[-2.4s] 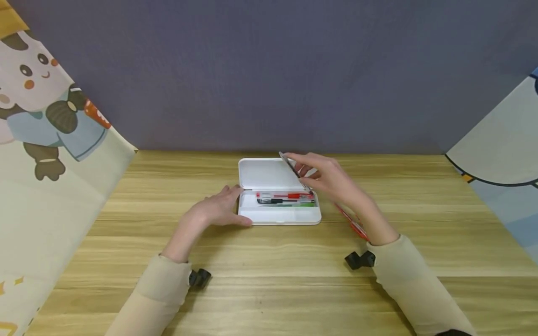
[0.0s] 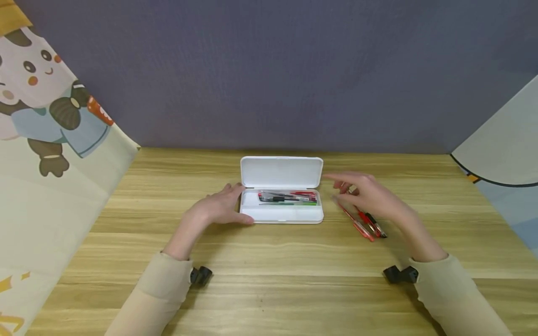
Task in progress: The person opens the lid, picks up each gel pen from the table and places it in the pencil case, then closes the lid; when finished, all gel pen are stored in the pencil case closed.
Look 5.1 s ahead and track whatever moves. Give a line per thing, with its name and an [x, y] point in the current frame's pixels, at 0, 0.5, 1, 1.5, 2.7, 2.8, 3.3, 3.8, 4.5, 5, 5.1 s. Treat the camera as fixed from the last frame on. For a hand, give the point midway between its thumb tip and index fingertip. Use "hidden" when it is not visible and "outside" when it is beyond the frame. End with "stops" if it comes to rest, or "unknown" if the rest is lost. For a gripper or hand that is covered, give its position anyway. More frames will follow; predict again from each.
gel pen with black grip: [367, 213] [367, 213] [367, 213] [369, 212] [372, 213] [372, 213] [373, 206] [359, 185] [298, 177] [289, 189] [287, 193]
right hand: [334, 188] [355, 192] [359, 198] [361, 200] [365, 202] [365, 202] [368, 194] [358, 175] [294, 170] [280, 187] [281, 190]

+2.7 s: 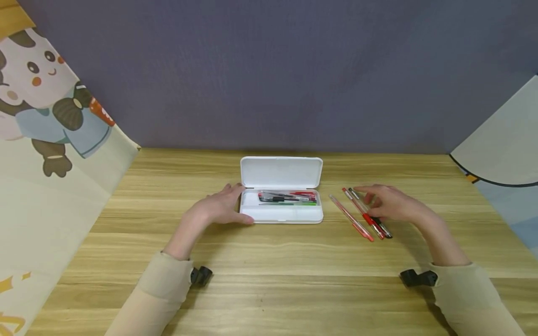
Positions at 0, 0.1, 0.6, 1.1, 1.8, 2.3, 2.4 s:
gel pen with black grip: [371, 213] [371, 213] [371, 206] [358, 185] [298, 177] [288, 189] [287, 193]
right hand: [364, 202] [364, 202] [367, 194] [357, 176] [294, 171] [280, 188] [281, 190]

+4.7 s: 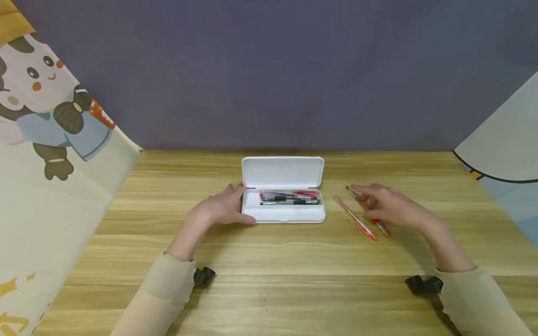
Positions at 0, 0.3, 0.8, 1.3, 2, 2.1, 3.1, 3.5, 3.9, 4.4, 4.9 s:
gel pen with red grip: [368, 211] [369, 213] [371, 212] [363, 190] [300, 177] [292, 179] [276, 199] [284, 199] stops
right hand: [360, 203] [363, 205] [367, 202] [363, 181] [301, 170] [292, 172] [276, 198] [281, 192] [298, 183] [323, 182] [334, 189]

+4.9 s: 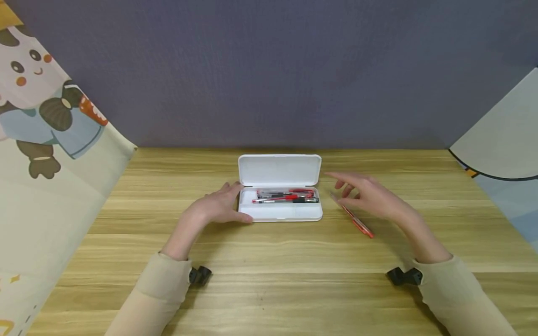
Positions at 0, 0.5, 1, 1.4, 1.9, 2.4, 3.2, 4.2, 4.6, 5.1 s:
clear coral-pink gel pen: [352, 216] [352, 216] [351, 215] [352, 214] [347, 196] [317, 182] [269, 194] [274, 200] stops
right hand: [334, 188] [341, 200] [343, 205] [345, 204] [344, 191] [310, 178] [270, 193] [286, 170] [312, 150] [306, 167]

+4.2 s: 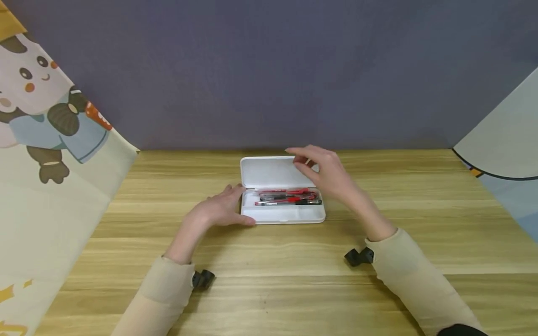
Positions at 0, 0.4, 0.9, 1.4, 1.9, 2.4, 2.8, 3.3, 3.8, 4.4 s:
white plastic pencil case with hinged lid: [282, 189] [282, 189] [282, 188] [281, 190] [283, 199] [283, 200] stops
right hand: [293, 159] [317, 139] [310, 157] [309, 165] [310, 190] [308, 203] [308, 212] stops

